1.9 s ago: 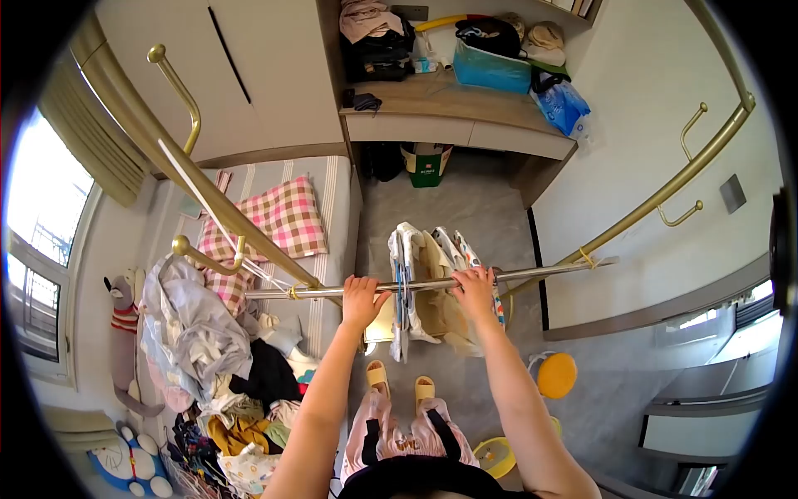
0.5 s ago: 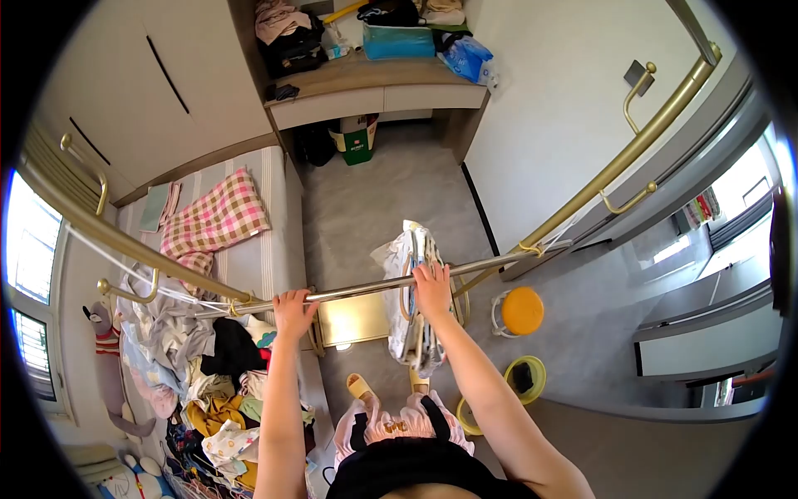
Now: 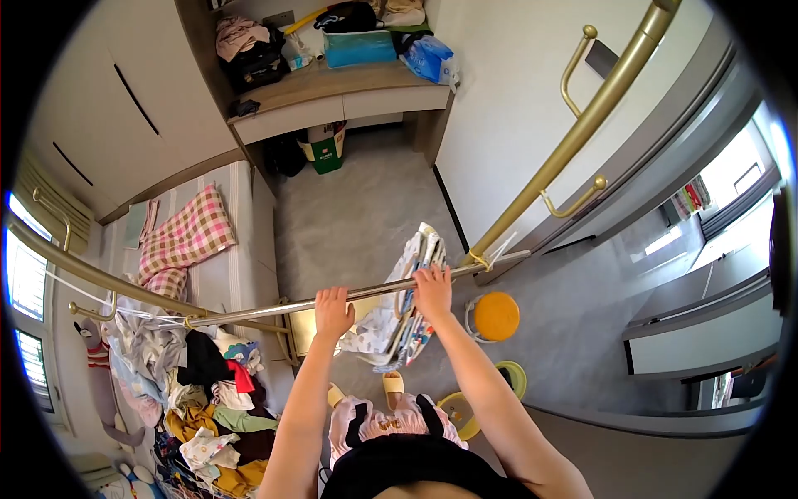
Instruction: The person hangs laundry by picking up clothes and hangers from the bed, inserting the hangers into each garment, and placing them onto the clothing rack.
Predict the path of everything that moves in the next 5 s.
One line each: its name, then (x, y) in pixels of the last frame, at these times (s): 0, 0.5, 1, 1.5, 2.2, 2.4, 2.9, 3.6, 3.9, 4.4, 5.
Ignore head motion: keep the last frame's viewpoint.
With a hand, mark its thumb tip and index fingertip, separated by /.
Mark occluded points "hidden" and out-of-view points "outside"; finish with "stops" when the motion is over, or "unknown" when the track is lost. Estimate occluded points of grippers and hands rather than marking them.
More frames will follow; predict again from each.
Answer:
bunch of light patterned clothes on hangers: (399, 306) (445, 298) (405, 297) stops
mustard yellow garment: (218, 455) (218, 455) (218, 455) (218, 455) (218, 455) (218, 455) (218, 455) (218, 455) (218, 455) (281, 451) (229, 409)
white plastic hanger: hidden hidden hidden (209, 486) (211, 491) (208, 493) (201, 487) (193, 440) (205, 435) (196, 433) (181, 401)
pink plastic hanger: hidden hidden hidden outside outside outside (208, 498) (208, 498) (208, 498) (208, 498) hidden
white cartoon-print garment: (206, 452) (206, 452) (206, 452) (206, 452) (206, 452) (206, 452) (206, 452) (206, 452) (196, 457) (149, 442) (149, 442)
left hand: (350, 306)/(347, 291) (350, 309)/(347, 292) (276, 418)/(266, 409) outside outside outside outside/(211, 494) (203, 470)/(194, 465) (189, 449)/(184, 445) (229, 473)/(233, 475) (185, 445)/(183, 441)
right hand: (418, 288)/(416, 277) (451, 281)/(450, 264) (297, 381)/(284, 374) (244, 481)/(241, 478) (216, 491)/(220, 488) (214, 495)/(221, 497) (195, 467)/(199, 476) (192, 446)/(197, 445) (204, 438)/(214, 443) (198, 437)/(209, 442) (179, 417)/(175, 410)

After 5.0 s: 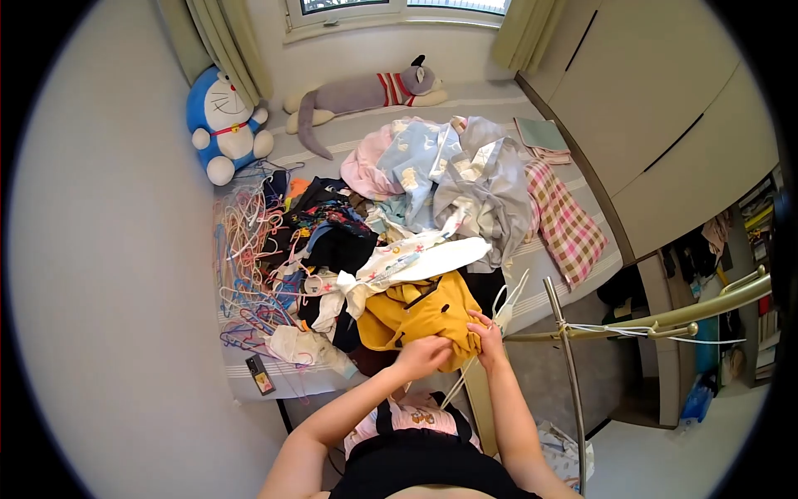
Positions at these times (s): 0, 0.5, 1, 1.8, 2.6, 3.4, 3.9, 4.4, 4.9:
mustard yellow garment: (421, 318) (470, 339) (488, 294) (425, 329) (404, 313) (420, 314) (385, 327) (396, 382) (412, 408)
white plastic hanger: (490, 331) (522, 319) hidden hidden (465, 337) (462, 289) (381, 296) (388, 364) (415, 410)
left hand: (448, 353)/(447, 344) (474, 327)/(476, 315) (473, 302)/(475, 299) (392, 325)/(380, 295) (367, 284)/(369, 285) (389, 290)/(380, 285) (311, 315)/(298, 315) (307, 349)/(307, 338) (333, 388)/(329, 381)
right hand: (468, 326)/(468, 312) (524, 324)/(524, 315) (492, 335)/(514, 317) (459, 342)/(453, 338) (468, 327)/(468, 328) (489, 323)/(493, 323) (464, 325)/(473, 316) (483, 407)/(502, 405) (497, 412)/(501, 408)

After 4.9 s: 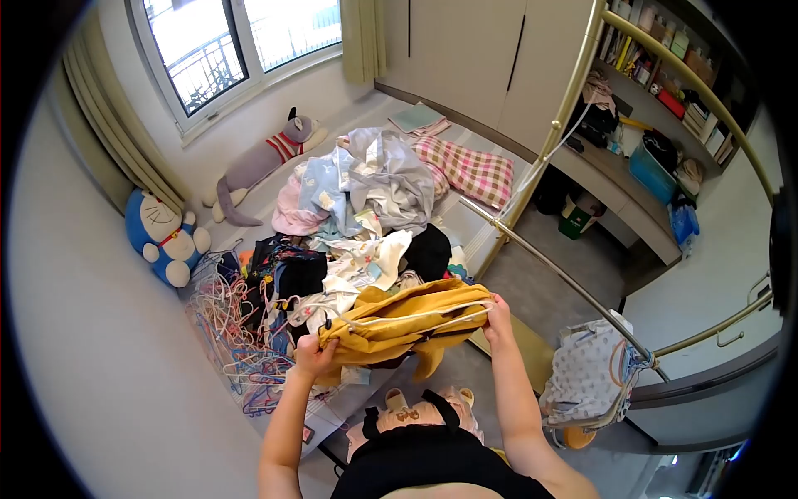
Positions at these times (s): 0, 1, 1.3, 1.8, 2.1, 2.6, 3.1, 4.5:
mustard yellow garment: (405, 322) (522, 338) (515, 343) (520, 339) (518, 334) (530, 323) (519, 309) (519, 309)
white plastic hanger: (405, 316) (536, 328) (544, 328) (539, 314) (546, 314) (548, 286) stops
left hand: (336, 340)/(331, 338) (511, 339)/(506, 337) (503, 321)/(498, 315) (495, 309)/(479, 296) (507, 322)/(500, 311) (525, 316)/(522, 311) (474, 338)/(469, 334) (286, 350)/(299, 354)
right hand: (479, 296)/(481, 292) (547, 338)/(546, 336) (556, 337)/(554, 336) (547, 326)/(547, 329) (549, 327)/(544, 323) (542, 290)/(542, 290) (508, 301)/(515, 284) (292, 317)/(296, 319)

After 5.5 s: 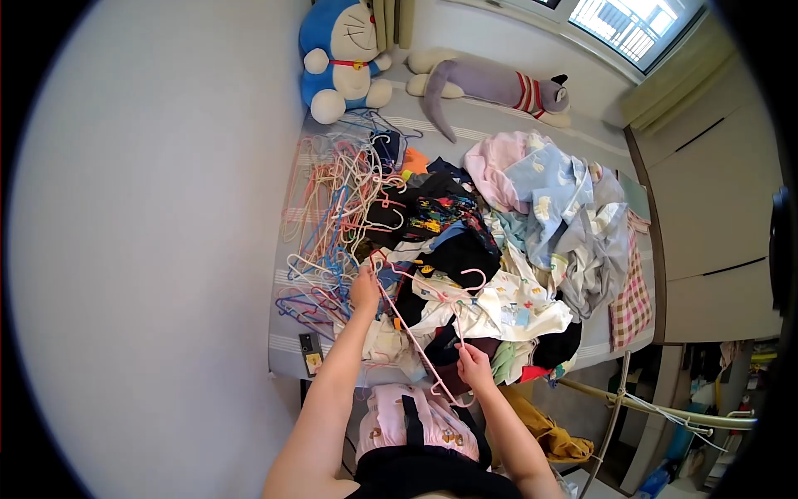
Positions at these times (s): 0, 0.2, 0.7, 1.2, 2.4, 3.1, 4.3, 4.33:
pink plastic hanger: (430, 318) (430, 306) (450, 319) (525, 290) (528, 389) (523, 375) (513, 350) (513, 356)
dark maroon garment: (459, 366) (459, 366) (459, 366) (459, 366) (459, 366) (459, 366) (465, 328) (465, 330)
white cartoon-print garment: (501, 307) (501, 307) (501, 307) (501, 307) (506, 307) (486, 295) (500, 281) (500, 281)
red plastic hanger: (377, 268) (380, 259) (403, 259) (434, 298) (419, 309) (419, 309) hidden hidden
left hand: (376, 274)/(371, 274) (368, 281)/(364, 282) (395, 276)/(388, 272) (414, 313)/(416, 311) (480, 333)/(479, 320) (458, 304)/(453, 300) (504, 373)/(501, 368) (503, 374)/(501, 369)
right hand: (461, 348)/(454, 346) (460, 331)/(452, 330) (489, 356)/(480, 354) (532, 352)/(524, 350) (532, 401)/(526, 402) (526, 386)/(520, 387) (505, 372)/(502, 363) (508, 375)/(504, 366)

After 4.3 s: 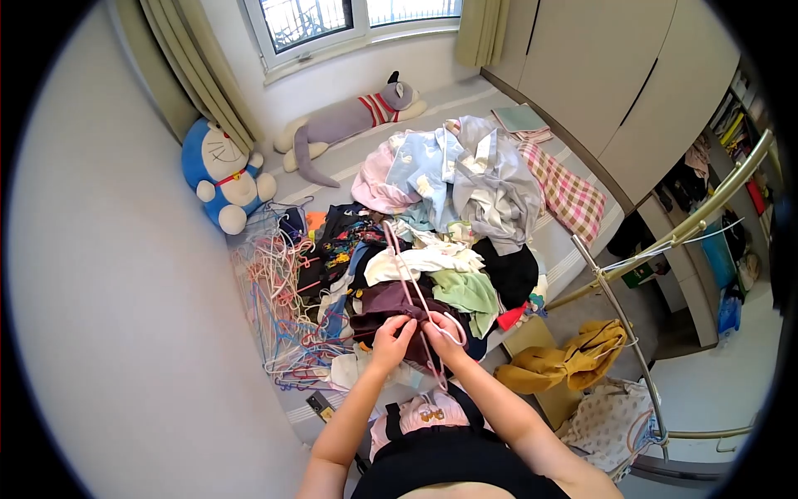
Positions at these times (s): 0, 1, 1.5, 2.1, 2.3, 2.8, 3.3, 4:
pink plastic hanger: (418, 306) (553, 369) (574, 405) (587, 410) (586, 402) (558, 367) (542, 399) (543, 375)
dark maroon garment: (397, 314) (473, 353) (506, 370) (549, 410) (548, 410) (507, 397) (511, 401) (511, 382)
left hand: (411, 322)/(410, 319) (477, 350)/(478, 335) (567, 413)/(577, 394) (596, 414)/(588, 411) (595, 410)/(590, 405) (535, 403)/(529, 398) (517, 418)/(513, 414) (496, 339)/(497, 334)
right hand: (423, 322)/(417, 318) (568, 388)/(563, 388) (583, 400)/(576, 400) (611, 397)/(606, 401) (611, 405)/(613, 403) (563, 424)/(567, 419) (588, 412)/(590, 407) (573, 395)/(572, 392)

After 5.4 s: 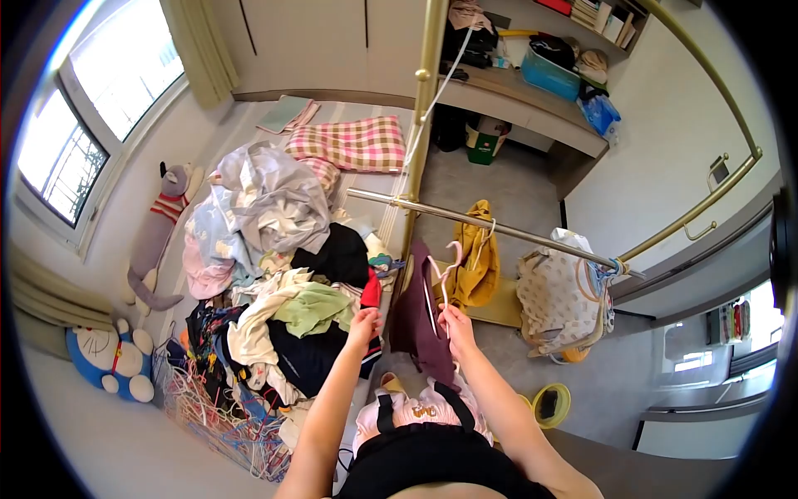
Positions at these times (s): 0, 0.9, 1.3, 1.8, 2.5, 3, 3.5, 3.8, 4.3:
pink plastic hanger: (443, 284) (476, 250) stops
dark maroon garment: (419, 318) (456, 277) stops
light green garment: (314, 308) (314, 308) (314, 308) (311, 309) (308, 354) (329, 381) (310, 404) (333, 414) (304, 425)
left hand: (374, 311)/(376, 310) (448, 283)/(449, 284) (389, 330)/(390, 329) (298, 329)/(287, 330) (297, 372)/(299, 371) (289, 397)/(286, 383) (270, 423)/(277, 403) (328, 422)/(305, 419) (299, 452)/(293, 448)
right hand: (445, 309)/(440, 306) (473, 271)/(470, 269) (425, 295)/(419, 285) (353, 343)/(349, 343) (313, 358)/(305, 345) (379, 387)/(371, 385) (327, 408)/(322, 407) (305, 392)/(304, 394) (314, 416)/(302, 388)

